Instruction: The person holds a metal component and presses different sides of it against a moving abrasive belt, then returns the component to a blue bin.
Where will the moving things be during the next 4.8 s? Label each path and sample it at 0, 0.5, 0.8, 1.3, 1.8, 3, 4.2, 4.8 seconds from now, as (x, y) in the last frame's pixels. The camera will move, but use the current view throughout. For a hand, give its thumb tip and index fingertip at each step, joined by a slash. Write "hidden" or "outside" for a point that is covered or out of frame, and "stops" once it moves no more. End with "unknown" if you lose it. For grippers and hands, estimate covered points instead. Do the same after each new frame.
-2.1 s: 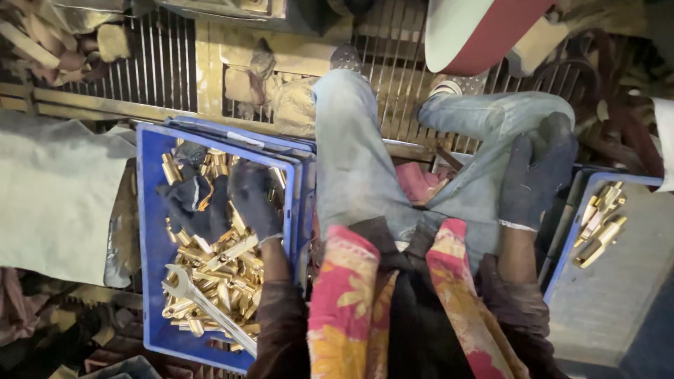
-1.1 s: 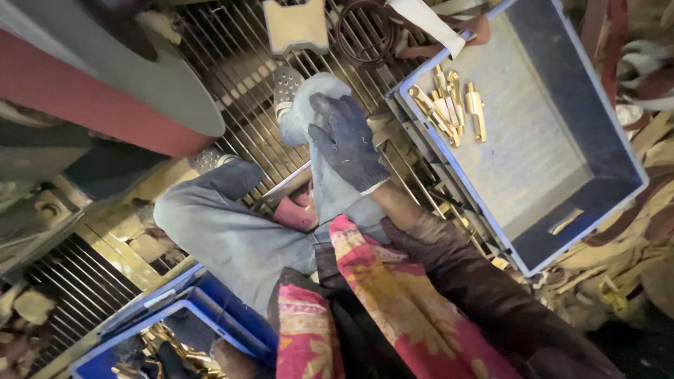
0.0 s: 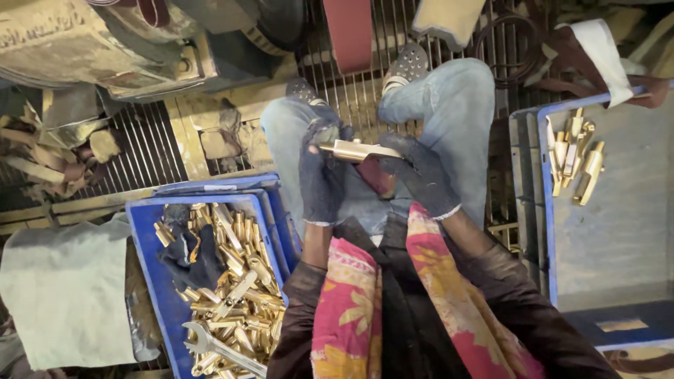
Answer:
brass metal component: (360, 151) (371, 143) (373, 145) (374, 138) (372, 141) (368, 149) stops
left hand: (312, 148)/(321, 122) (340, 147)/(341, 123) (341, 146)/(343, 122) (340, 142)/(340, 119) (344, 143)/(345, 120) (338, 142)/(340, 121) stops
right hand: (386, 164)/(388, 140) (399, 155)/(397, 138) (397, 160)/(398, 139) (399, 157)/(396, 136) (405, 150)/(394, 146) (400, 164)/(388, 152) (406, 170)/(388, 153) (404, 169)/(386, 154)

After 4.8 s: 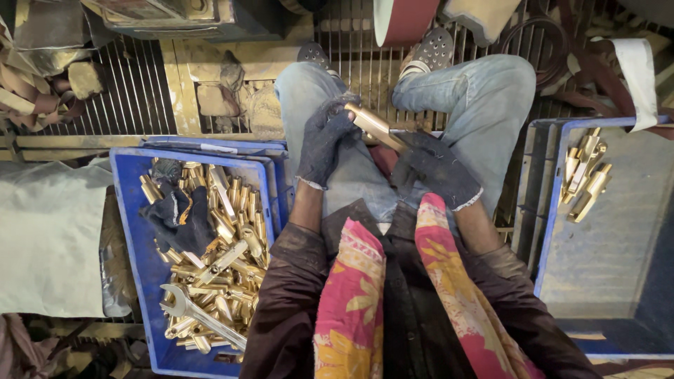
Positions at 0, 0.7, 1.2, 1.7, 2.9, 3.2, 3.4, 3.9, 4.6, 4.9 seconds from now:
brass metal component: (376, 127) (378, 131) (337, 146) hidden hidden hidden hidden hidden hidden hidden
brass metal component: (222, 262) (222, 262) (222, 262) (222, 262) (220, 253) (230, 249) (251, 240) (404, 160) (405, 125) (403, 126)
left hand: (349, 116)/(353, 99) (349, 118)/(352, 96) (307, 112)/(318, 98) (232, 186)/(214, 167) (207, 266)/(195, 259) (229, 269)/(226, 263) (231, 253)/(233, 232) (388, 146)/(401, 152) (361, 115)/(370, 97) (359, 111)/(369, 97)
right hand: (411, 154)/(393, 136) (393, 164)/(384, 145) (389, 154)/(376, 147) (384, 160)/(378, 148) (371, 166)/(369, 149) (370, 164)/(369, 148) (375, 161)/(373, 147) (433, 147)/(432, 118) (416, 150)/(426, 120) (414, 151)/(422, 122)

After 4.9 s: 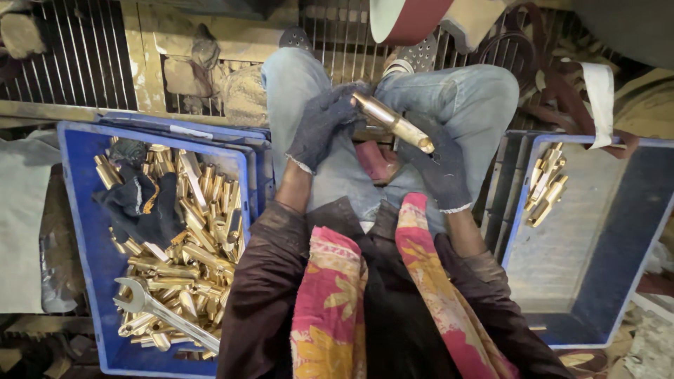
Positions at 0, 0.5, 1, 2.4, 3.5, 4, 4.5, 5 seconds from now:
brass metal component: (393, 122) (377, 136) (370, 140) (374, 139) (391, 121) (412, 84) (421, 70) (418, 71)
left hand: (352, 102)/(362, 89) (351, 100)/(362, 93) (353, 99)/(362, 92) (353, 98)/(362, 94) (348, 90)/(356, 86) (362, 54)/(374, 62) (378, 42)/(391, 50) (375, 41)/(386, 49)
right hand: (404, 147)/(413, 119) (377, 171)/(395, 127) (365, 183)/(388, 133) (367, 182)/(389, 133) (405, 145)/(416, 115) (434, 102)/(442, 70) (440, 89)/(452, 58) (435, 91)/(441, 69)

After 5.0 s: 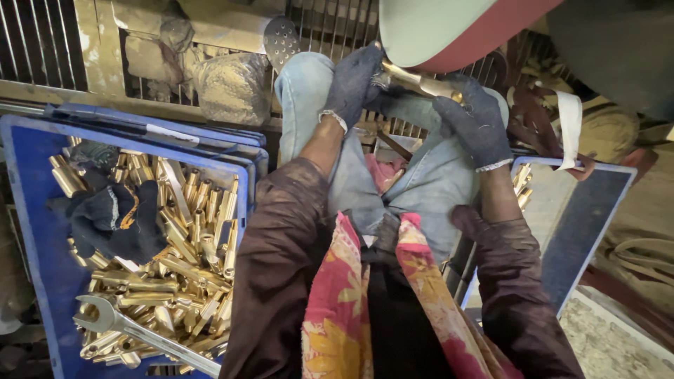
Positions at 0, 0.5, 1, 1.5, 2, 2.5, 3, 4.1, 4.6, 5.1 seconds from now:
brass metal component: (421, 83) (418, 87) (416, 102) (415, 95) (420, 78) (412, 83) (419, 78) (399, 77) (390, 79) (397, 77)
left hand: (375, 46)/(384, 54) (376, 49)/(384, 65) (371, 71)/(380, 75) (366, 63)/(373, 65) (368, 43)/(379, 55) (373, 43)/(380, 63) (368, 41)/(376, 58) (349, 66)/(352, 57) (350, 68)/(354, 62) (349, 65)/(353, 56)
right hand: (437, 104)/(443, 82) (451, 85)/(435, 105) (435, 121)/(437, 97) (431, 116)/(448, 85) (435, 99)/(450, 78) (442, 98)/(443, 94) (458, 66)/(438, 100) (428, 95)/(423, 63) (428, 81)/(418, 75) (436, 59)/(425, 80)

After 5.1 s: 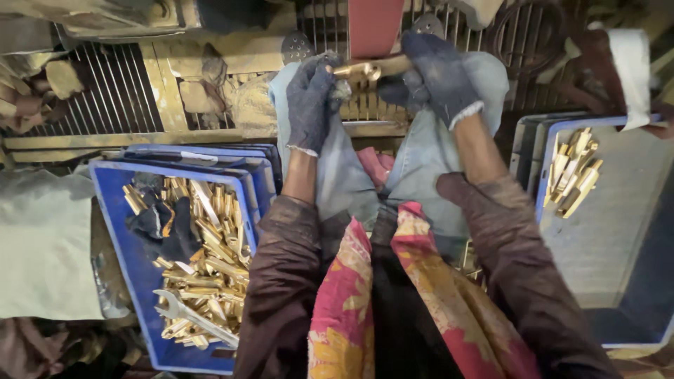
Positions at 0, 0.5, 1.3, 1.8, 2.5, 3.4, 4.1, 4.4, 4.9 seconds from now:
brass metal component: (375, 68) (382, 93) (376, 92) (377, 91) (379, 92) (391, 91) (393, 92) (393, 90) (424, 87)
left hand: (326, 67)/(332, 58) (332, 75)/(336, 58) (336, 77)/(336, 56) (337, 76)/(338, 55) (338, 78)/(341, 59) (342, 75)/(346, 61) (343, 79)/(349, 68) (343, 77)/(348, 72) (385, 114)/(389, 103)
right hand: (409, 43)/(406, 66) (403, 116)/(414, 86) (400, 112)/(407, 88) (400, 110)/(408, 84) (400, 109)/(407, 86) (412, 111)/(409, 84) (408, 107)/(409, 81) (409, 108)/(409, 85) (459, 73)/(437, 57)

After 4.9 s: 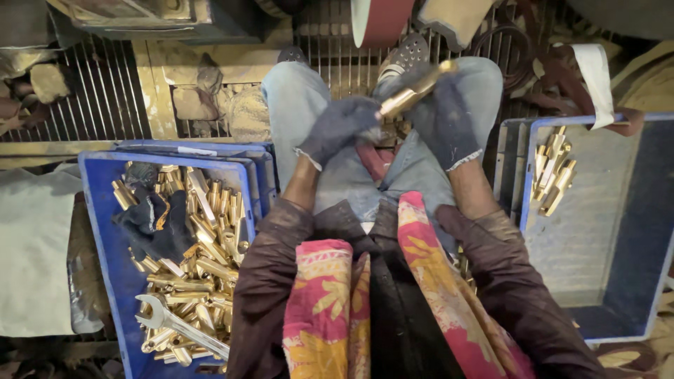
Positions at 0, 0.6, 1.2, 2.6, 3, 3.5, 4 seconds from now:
brass metal component: (415, 91) (394, 130) (391, 96) (388, 58) (388, 71) (387, 88) (391, 83)
left hand: (378, 115)/(382, 106) (368, 107)/(372, 93) (348, 83)/(352, 79) (340, 52)/(350, 53) (339, 48)/(349, 62) (344, 92)/(347, 67) (345, 86)/(349, 64)
right hand: (448, 77)/(427, 64) (408, 121)/(401, 101) (401, 115)/(413, 80) (393, 55)/(411, 31) (385, 59)/(410, 23) (401, 103)/(414, 73) (405, 99)/(418, 69)

